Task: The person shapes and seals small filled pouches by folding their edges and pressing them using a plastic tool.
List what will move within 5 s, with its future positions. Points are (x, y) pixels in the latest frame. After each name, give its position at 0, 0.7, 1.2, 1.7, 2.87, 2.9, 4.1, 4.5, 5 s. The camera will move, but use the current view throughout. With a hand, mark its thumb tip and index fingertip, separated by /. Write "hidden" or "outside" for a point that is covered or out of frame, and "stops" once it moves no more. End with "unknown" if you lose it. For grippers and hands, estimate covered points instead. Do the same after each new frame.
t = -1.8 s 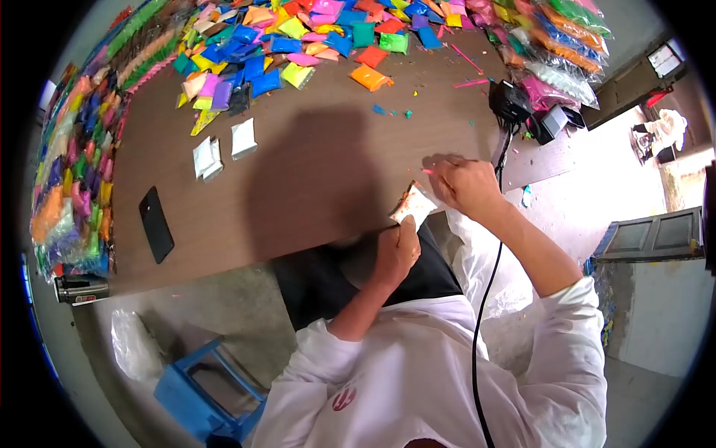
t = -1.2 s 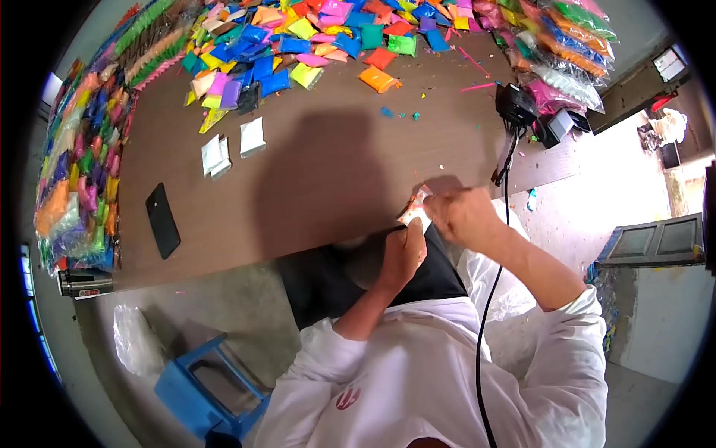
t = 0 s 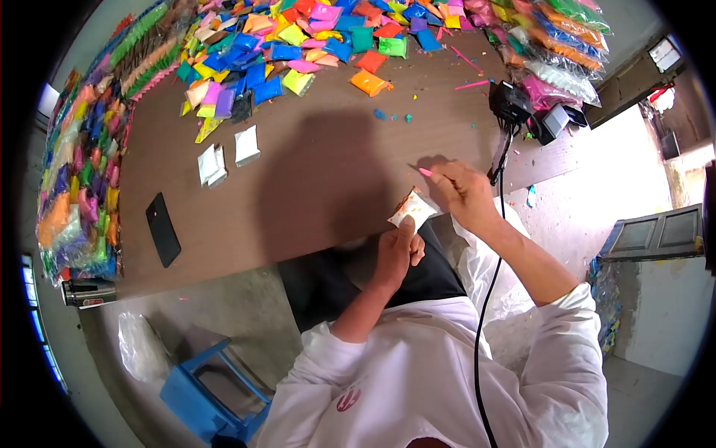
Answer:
pink plastic tool: (425, 171) (427, 201) (425, 210) (423, 208) (417, 190) (417, 193) (418, 192) (427, 171) (417, 193)
right hand: (435, 183)/(434, 179) (437, 205)/(446, 204) (434, 212)/(441, 210) (436, 211)/(441, 207) (426, 195)/(432, 196) (427, 194)/(433, 196) (429, 200)/(428, 193) (442, 184)/(437, 176) (427, 189)/(428, 186)

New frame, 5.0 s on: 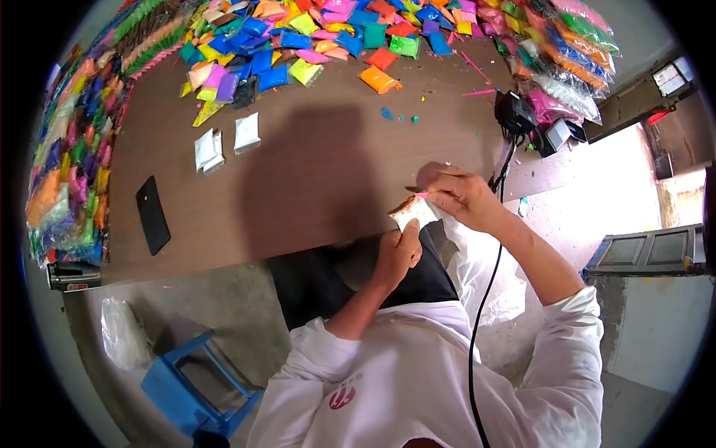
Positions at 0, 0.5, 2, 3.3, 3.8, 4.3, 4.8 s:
small white clay pouch: (414, 213) (414, 213) (415, 208) (409, 214) (408, 216) (406, 220) (395, 224)
pink plastic tool: (422, 195) (428, 206) (425, 187) (413, 203) (409, 198) (414, 204) (408, 215)
left hand: (415, 220)/(412, 253) (416, 222)/(413, 252) (419, 212)/(418, 251) (414, 221)/(414, 258) (410, 220)/(409, 258) (396, 217)/(392, 253) (409, 230)/(405, 253)
right hand: (432, 192)/(433, 188) (443, 210)/(435, 202) (437, 186)/(435, 179) (430, 213)/(416, 202) (418, 199)/(420, 195) (422, 210)/(425, 208) (424, 223)/(421, 216)

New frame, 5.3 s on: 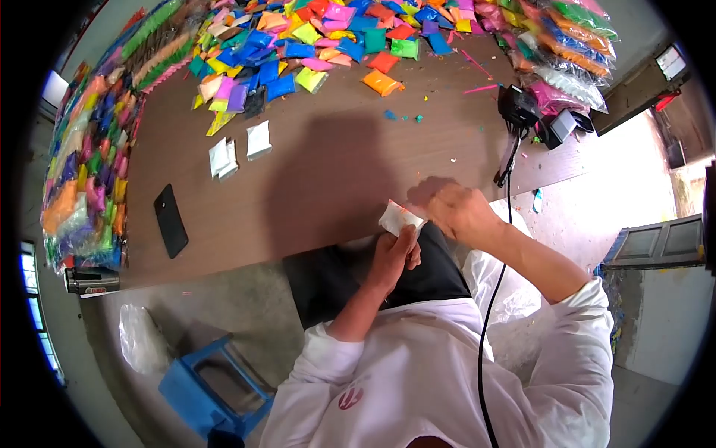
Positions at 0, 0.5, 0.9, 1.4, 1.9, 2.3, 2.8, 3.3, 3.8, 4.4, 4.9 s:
pink plastic tool: (425, 206) (397, 209) (389, 202) (405, 186) (405, 199) (407, 193) (394, 208) (400, 182) (411, 180) (405, 180) (401, 202)
left hand: (412, 225)/(410, 251) (405, 223)/(403, 248) (406, 224)/(400, 251) (401, 220)/(398, 253) (407, 230)/(397, 256) (406, 229)/(395, 258) (406, 228)/(397, 261) (400, 226)/(390, 254) stops
right hand: (436, 215)/(424, 198) (412, 214)/(406, 206) (402, 204)/(397, 198) (416, 190)/(422, 186) (422, 204)/(424, 198) (423, 198)/(427, 193) (406, 208)/(411, 204) (411, 190)/(415, 183) (418, 193)/(419, 189) (413, 184)/(419, 183) (415, 205)/(420, 200)

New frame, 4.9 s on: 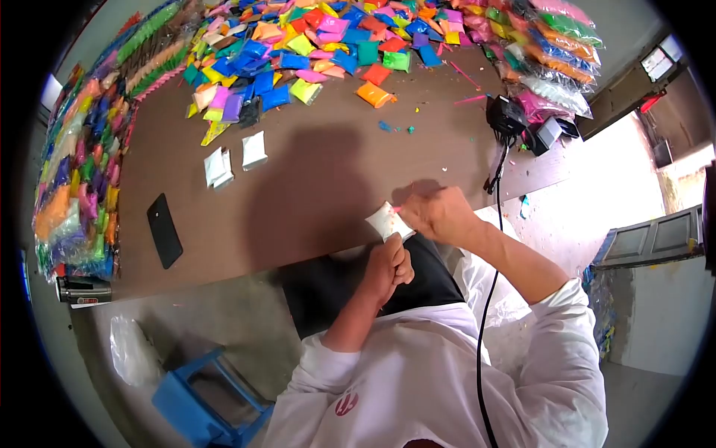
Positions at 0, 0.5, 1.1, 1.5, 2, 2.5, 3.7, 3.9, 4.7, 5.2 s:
pink plastic tool: (397, 209) (397, 221) (394, 191) (399, 190) (396, 185) (396, 180) (390, 219) (382, 218) (398, 198) (394, 202)
right hand: (411, 212)/(415, 208) (409, 218)/(413, 214) (405, 195)/(411, 192) (405, 190)/(409, 184) (407, 192)/(411, 189) (406, 179)/(410, 176) (400, 212)/(397, 201) (391, 216)/(387, 202) (409, 200)/(417, 197) (406, 204)/(415, 199)

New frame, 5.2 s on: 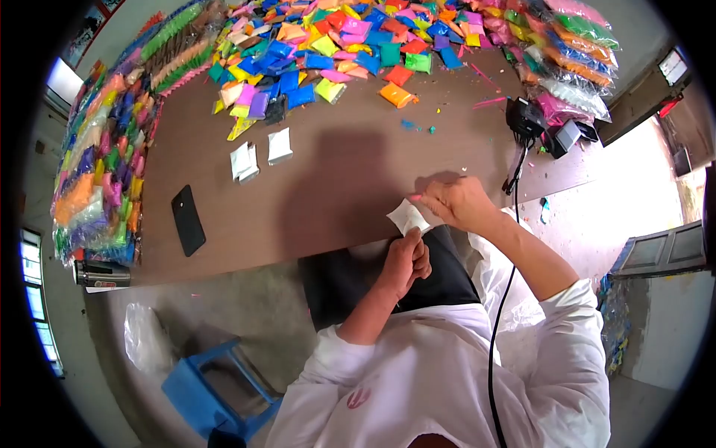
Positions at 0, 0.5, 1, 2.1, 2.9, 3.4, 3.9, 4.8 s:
small white clay pouch: (408, 218) (406, 219) (400, 216) stops
pink plastic tool: (414, 198) (416, 218) (407, 219) (402, 202) (401, 201) (398, 198) (409, 184) (405, 182)
right hand: (425, 201)/(434, 197) (431, 222)/(430, 217) (422, 223)/(422, 213) (414, 201)/(411, 193) (413, 198)/(418, 197) (408, 196)/(412, 192) (421, 187)/(423, 184) (414, 191)/(420, 186)

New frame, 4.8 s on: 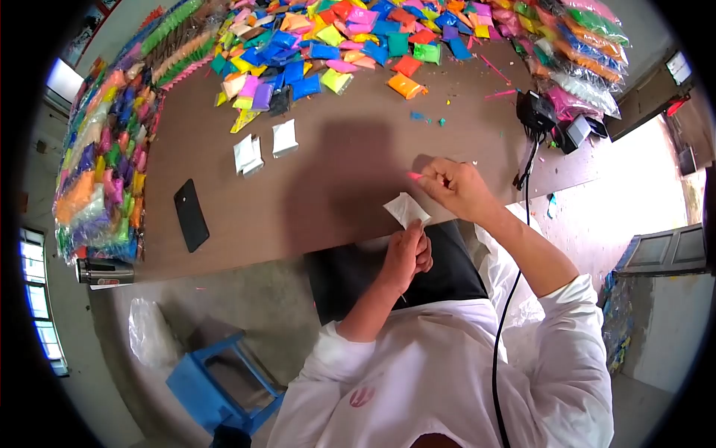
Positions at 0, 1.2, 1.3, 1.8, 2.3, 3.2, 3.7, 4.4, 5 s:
small white clay pouch: (406, 211) (403, 210) (400, 190) (409, 213) (421, 212) (414, 208) (413, 207) (403, 219) (403, 220)
pink plastic tool: (415, 176) (396, 206) (399, 197) (419, 215) (429, 197) (428, 207) (436, 181) (424, 182) (428, 191)
left hand: (419, 221)/(411, 252) (396, 224)/(395, 257) (390, 224)/(392, 256) (391, 219)/(407, 244) (418, 219)/(426, 242) (426, 215)/(425, 247) (424, 215)/(423, 250) (412, 222)/(416, 247) (414, 221)/(415, 251)
right hand: (425, 185)/(430, 180) (402, 208)/(419, 205) (410, 201)/(420, 191) (444, 228)/(426, 220) (440, 203)/(434, 196) (441, 209)/(447, 206) (450, 187)/(453, 182) (437, 188)/(433, 181) (442, 196)/(451, 196)

